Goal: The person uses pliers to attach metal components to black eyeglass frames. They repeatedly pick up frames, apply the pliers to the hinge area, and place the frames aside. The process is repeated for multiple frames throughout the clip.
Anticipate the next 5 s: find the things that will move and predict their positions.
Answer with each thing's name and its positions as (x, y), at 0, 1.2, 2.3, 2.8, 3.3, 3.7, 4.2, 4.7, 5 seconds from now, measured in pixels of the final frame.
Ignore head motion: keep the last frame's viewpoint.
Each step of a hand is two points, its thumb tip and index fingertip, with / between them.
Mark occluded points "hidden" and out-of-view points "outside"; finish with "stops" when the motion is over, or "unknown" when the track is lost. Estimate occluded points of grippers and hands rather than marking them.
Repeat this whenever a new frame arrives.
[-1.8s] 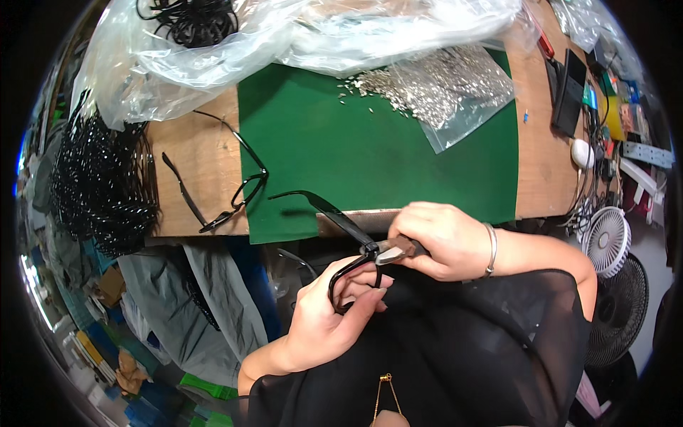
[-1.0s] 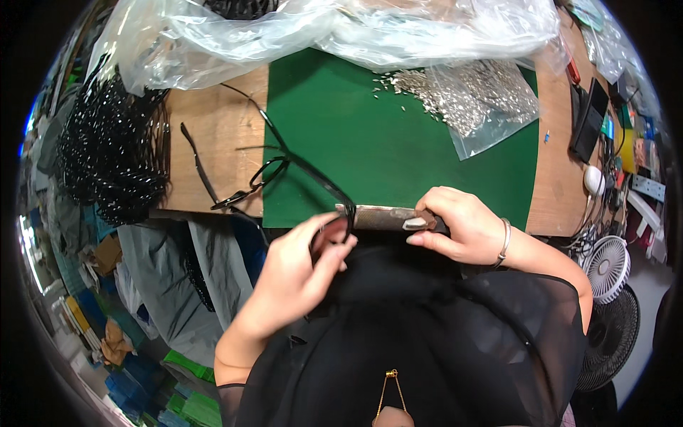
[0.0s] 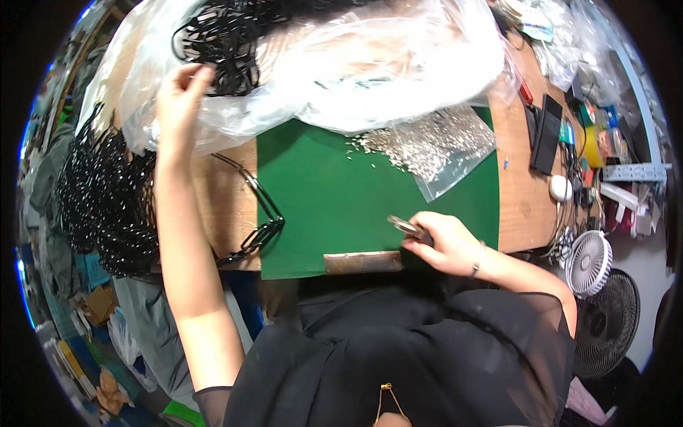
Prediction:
metal pliers: (414, 231) (384, 194) (436, 251) (410, 277) (416, 210) (405, 192) (413, 231) (417, 232) (405, 279)
black eyeglass frame: hidden (346, 214) (371, 204) (388, 211) (379, 243) (388, 274) (385, 269) (377, 275) (362, 295)
left hand: (206, 66)/(201, 65) (390, 301)/(309, 217) (401, 275)/(345, 209) (398, 284)/(352, 213) (383, 309)/(344, 243) (383, 307)/(371, 264) (394, 285)/(382, 252) (389, 300)/(380, 261) (377, 319)/(375, 283)
right hand: (406, 247)/(412, 234) (394, 203)/(397, 193) (418, 275)/(415, 262) (409, 294)/(417, 276) (413, 226)/(422, 216) (408, 205)/(415, 199) (392, 245)/(396, 243) (390, 258)/(392, 245) (400, 289)/(403, 273)

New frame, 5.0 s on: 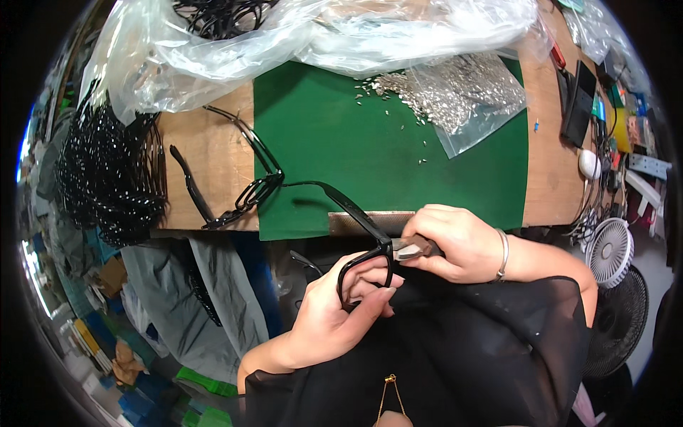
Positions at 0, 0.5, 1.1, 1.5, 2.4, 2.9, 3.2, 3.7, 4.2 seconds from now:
metal pliers: (418, 248) (415, 253) (415, 220) (414, 207) (428, 164) (432, 156) (464, 204) (454, 207) (422, 251)
black eyeglass frame: (365, 269) (371, 285) (247, 204) (253, 209) stops
black eyeglass frame: hidden hidden hidden hidden (373, 151) (361, 170) (383, 152) (390, 156) (373, 167)
left hand: (384, 295)/(382, 252) (386, 291)/(392, 260) (265, 203)/(259, 177) (245, 90)/(234, 74) (388, 240)/(338, 163) (405, 264)/(319, 166) (424, 233)/(363, 159) (418, 252)/(358, 164) (403, 260)/(338, 172)
right hand: (412, 259)/(416, 240) (409, 258)/(417, 240) (402, 238)/(412, 217) (401, 229)/(406, 207) (433, 178)/(436, 163) (429, 175)/(435, 164) (432, 224)/(435, 217) (427, 237)/(419, 224) (422, 269)/(429, 250)

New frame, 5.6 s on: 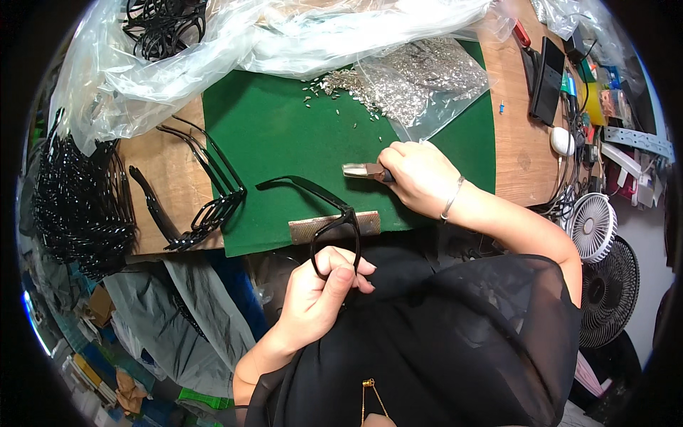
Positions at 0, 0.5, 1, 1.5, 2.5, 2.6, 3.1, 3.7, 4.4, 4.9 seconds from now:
metal pliers: (375, 172) (399, 195) (386, 192) (382, 200) (387, 239) (388, 234) (362, 221) (406, 200) (398, 161) (387, 162)
black eyeglass frame: (337, 246) (350, 240) (342, 251) (343, 260) (294, 296) (288, 292) (214, 220) (226, 229) stops
black eyeglass frame: hidden hidden hidden hidden hidden hidden hidden (161, 27) (264, 181) (312, 180)
left hand: (348, 264)/(353, 259) (377, 252)/(353, 213) (366, 270)/(355, 225) (364, 286)/(358, 237) (313, 300)/(312, 268) (310, 296)/(307, 266) (235, 215)/(216, 184) (180, 36)/(168, 40) (310, 285)/(216, 177) (370, 267)/(279, 184)
right hand: (388, 177)/(390, 166) (361, 210)/(368, 202) (357, 223)/(364, 220) (357, 234)/(366, 226) (378, 261)/(383, 234) (378, 258)/(382, 232) (355, 240)/(363, 217) (391, 216)/(397, 199) (403, 178)/(401, 152) (391, 174)/(397, 164)

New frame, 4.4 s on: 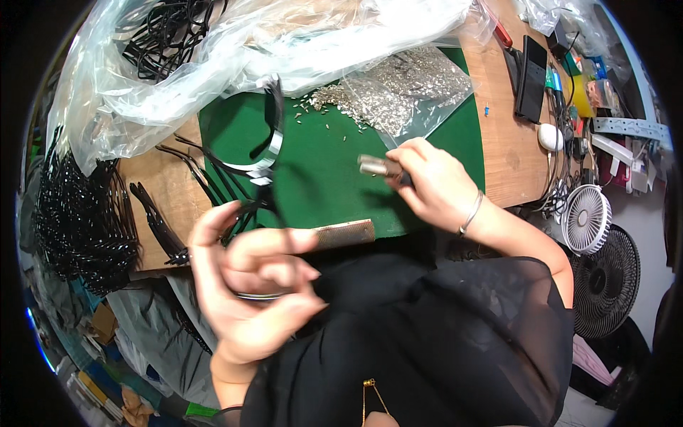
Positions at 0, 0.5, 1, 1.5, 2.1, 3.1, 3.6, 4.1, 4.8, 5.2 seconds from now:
metal pliers: (391, 170) (381, 171) (431, 203) (406, 220) (384, 249) (379, 164) (364, 147) (394, 189) (377, 254) (378, 269)
black eyeglass frame: (265, 192) (308, 190) (333, 159) (335, 169) (327, 173) (354, 254) (346, 245) (355, 246) (335, 292) (344, 305)
left hand: (309, 288)/(219, 190) (367, 272)/(278, 195) (390, 230)/(321, 170) (373, 261)/(308, 180) (365, 260)/(298, 177) (362, 319)/(329, 228) (365, 262)/(353, 226) (376, 260)/(357, 222) (356, 308)/(349, 269) (357, 308)/(357, 282)
right hand: (396, 186)/(394, 161) (385, 183)/(390, 173) (394, 220)/(397, 212) (386, 261)/(377, 239) (385, 268)/(394, 244) (383, 181)/(384, 152) (370, 164)/(376, 155) (361, 217)/(368, 212) (377, 269)/(375, 250) (383, 272)/(380, 255)

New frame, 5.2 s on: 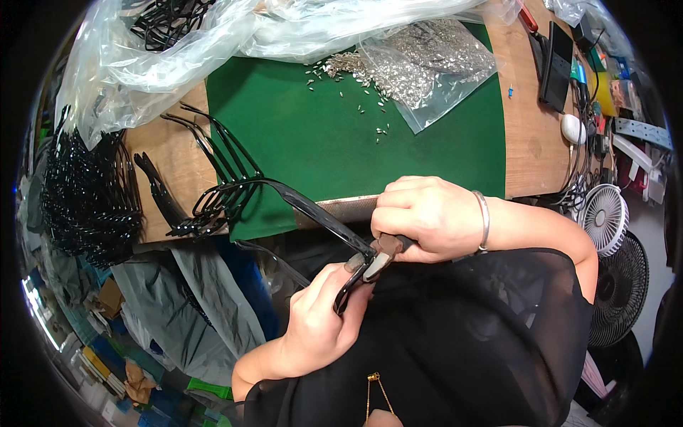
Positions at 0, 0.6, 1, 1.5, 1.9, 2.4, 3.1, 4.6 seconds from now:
metal pliers: (386, 249) (397, 218) (387, 205) (399, 174) (407, 164) (417, 180) (400, 169) (387, 135)
black eyeglass frame: (201, 209) (201, 209) (214, 209) (159, 208) hidden hidden hidden hidden
black eyeglass frame: (208, 213) (208, 213) (216, 213) (159, 211) hidden hidden hidden hidden
black eyeglass frame: (217, 217) (217, 217) (218, 215) (160, 214) hidden hidden hidden hidden
black eyeglass frame: (229, 215) (229, 215) (221, 216) (163, 215) hidden hidden hidden hidden
black eyeglass frame: (347, 286) (300, 241) (225, 218) (166, 217) hidden hidden hidden hidden
black eyeglass frame: hidden hidden hidden hidden hidden hidden outside (283, 157)
left hand: (362, 290)/(363, 262) (316, 246)/(310, 219) (238, 212)/(217, 185) (154, 219)/(146, 202) (119, 197)/(118, 194) (210, 31)/(206, 28) (135, 2)/(144, 1) (353, 239)/(261, 164)
right hand: (391, 253)/(389, 234) (394, 234)/(392, 213) (379, 216)/(378, 198) (386, 197)/(386, 179) (398, 188)/(401, 170) (401, 197)/(402, 177) (397, 188)/(397, 165) (389, 146)/(393, 135)

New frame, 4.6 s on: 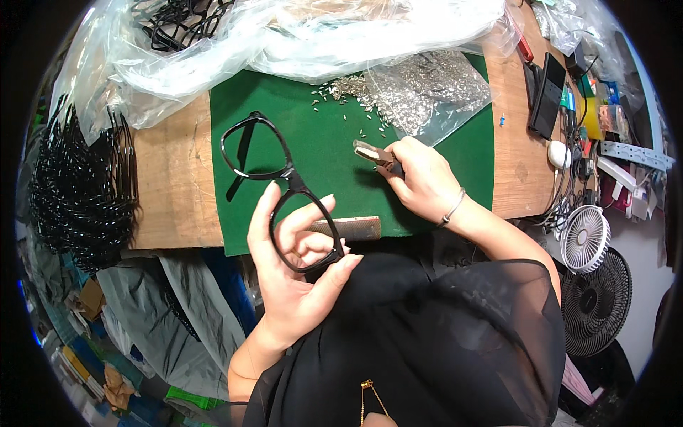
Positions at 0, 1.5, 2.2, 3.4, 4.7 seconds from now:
metal pliers: (384, 159) (396, 217) (385, 255) (380, 167) (381, 258)
black eyeglass frame: (292, 178) (320, 173) (325, 177) (336, 244) (336, 288)
left hand: (355, 260)/(269, 184) (368, 245)/(292, 194) (365, 267)/(295, 182) (345, 275)/(324, 224) (358, 305)/(352, 269)
right hand: (385, 170)/(390, 159) (365, 248)/(368, 236) (380, 279)/(390, 254) (390, 179)/(394, 167) (379, 271)/(379, 255)

